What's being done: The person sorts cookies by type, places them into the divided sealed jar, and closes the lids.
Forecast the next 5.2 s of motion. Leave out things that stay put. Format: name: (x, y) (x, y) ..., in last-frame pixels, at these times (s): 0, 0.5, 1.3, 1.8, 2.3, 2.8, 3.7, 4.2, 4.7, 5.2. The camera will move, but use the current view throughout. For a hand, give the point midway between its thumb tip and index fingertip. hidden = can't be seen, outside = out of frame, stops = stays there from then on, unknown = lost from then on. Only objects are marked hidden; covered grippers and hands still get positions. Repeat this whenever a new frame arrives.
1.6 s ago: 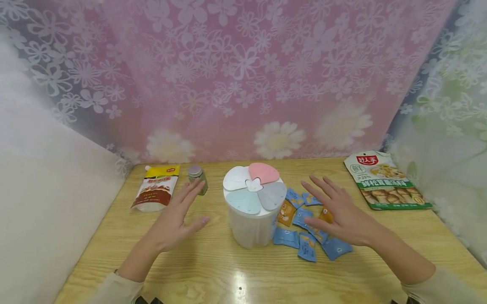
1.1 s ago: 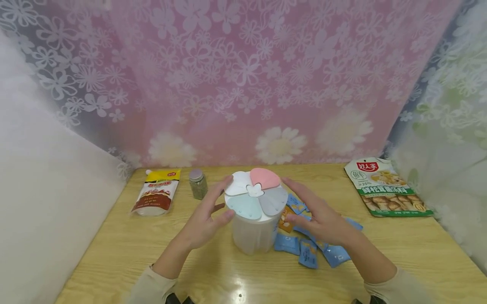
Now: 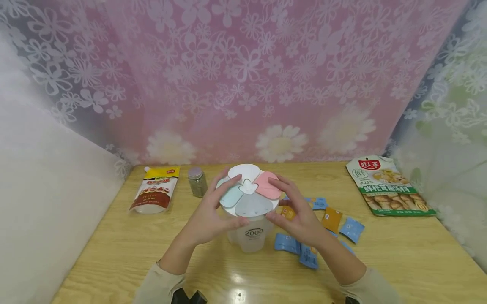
orange cookie packet: (288, 214) (288, 214) (288, 214) (288, 214) (288, 214) (287, 215) (291, 216) (304, 205) (302, 194) (283, 186)
left hand: (248, 194) (248, 191) (238, 179) stops
right hand: (275, 198) (276, 194) (296, 196) (293, 205) (291, 212) (291, 214) (293, 208) (306, 201) (306, 190) (290, 184)

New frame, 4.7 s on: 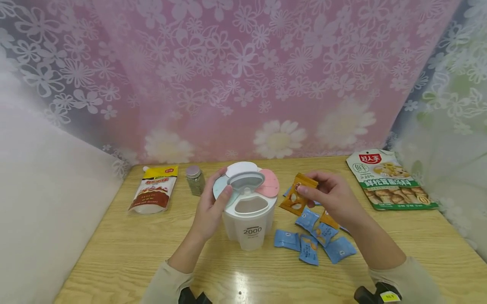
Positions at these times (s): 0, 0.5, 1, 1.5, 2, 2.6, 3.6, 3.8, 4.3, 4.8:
orange cookie packet: (298, 194) (279, 187) (256, 192) (256, 200) hidden hidden hidden hidden hidden hidden
right hand: (305, 188) (287, 183) (265, 188) (264, 196) (273, 195) (301, 192) (330, 203) (332, 204) (334, 209) (332, 209)

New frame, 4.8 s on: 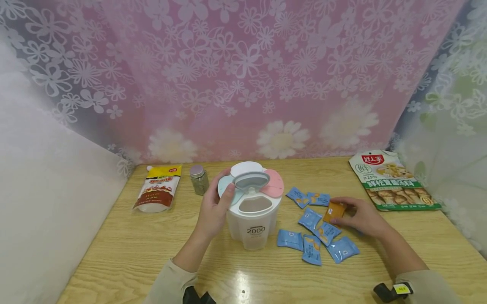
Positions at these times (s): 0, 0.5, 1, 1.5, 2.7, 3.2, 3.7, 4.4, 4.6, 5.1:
orange cookie packet: (335, 213) (335, 212) (332, 205) (326, 199) (273, 185) (265, 184) (256, 187) hidden hidden hidden
right hand: (335, 210) (337, 205) (336, 198) (332, 191) (285, 179) (280, 180) (274, 185) (284, 181) (284, 182) (273, 190)

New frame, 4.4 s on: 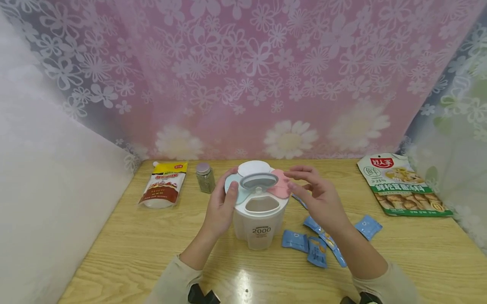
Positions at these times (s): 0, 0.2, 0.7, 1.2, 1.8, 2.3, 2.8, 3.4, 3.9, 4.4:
left hand: (242, 175) (244, 176) (249, 179) (253, 184) (252, 185) (245, 181) (249, 186) (254, 194) (256, 196) (255, 192)
right hand: (292, 182) (291, 183) (281, 191) (281, 187) (282, 187) (292, 187) (287, 185) (284, 194) stops

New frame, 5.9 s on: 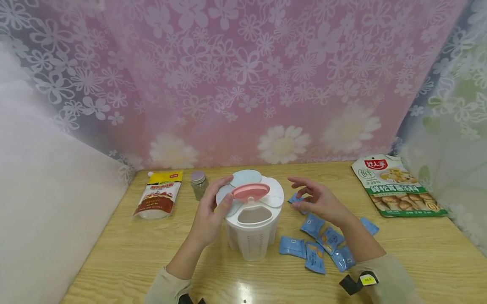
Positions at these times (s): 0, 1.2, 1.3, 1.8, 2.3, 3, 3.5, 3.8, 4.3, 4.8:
blue cookie packet: (298, 202) (299, 201) (299, 201) (297, 203) (296, 197) (301, 189) (302, 187) (287, 195) (265, 206) (259, 216)
right hand: (296, 191) (307, 203) (308, 204) (307, 201) (308, 192) (314, 184) (319, 184) (305, 193) (285, 207) (283, 204)

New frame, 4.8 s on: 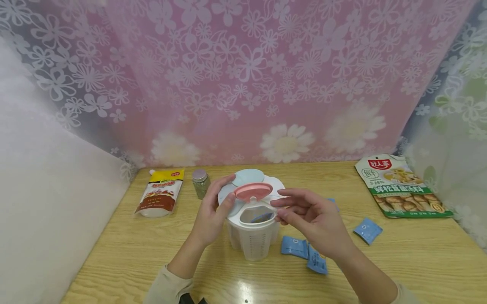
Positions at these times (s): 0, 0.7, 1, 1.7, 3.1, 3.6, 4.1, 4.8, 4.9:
blue cookie packet: (331, 202) (331, 202) (331, 202) (331, 202) (324, 205) (324, 204) (324, 204) (323, 196) (323, 195)
right hand: (286, 204) (300, 194) (307, 189) (311, 190) (329, 195) (329, 202) (329, 205) (331, 198) (332, 197)

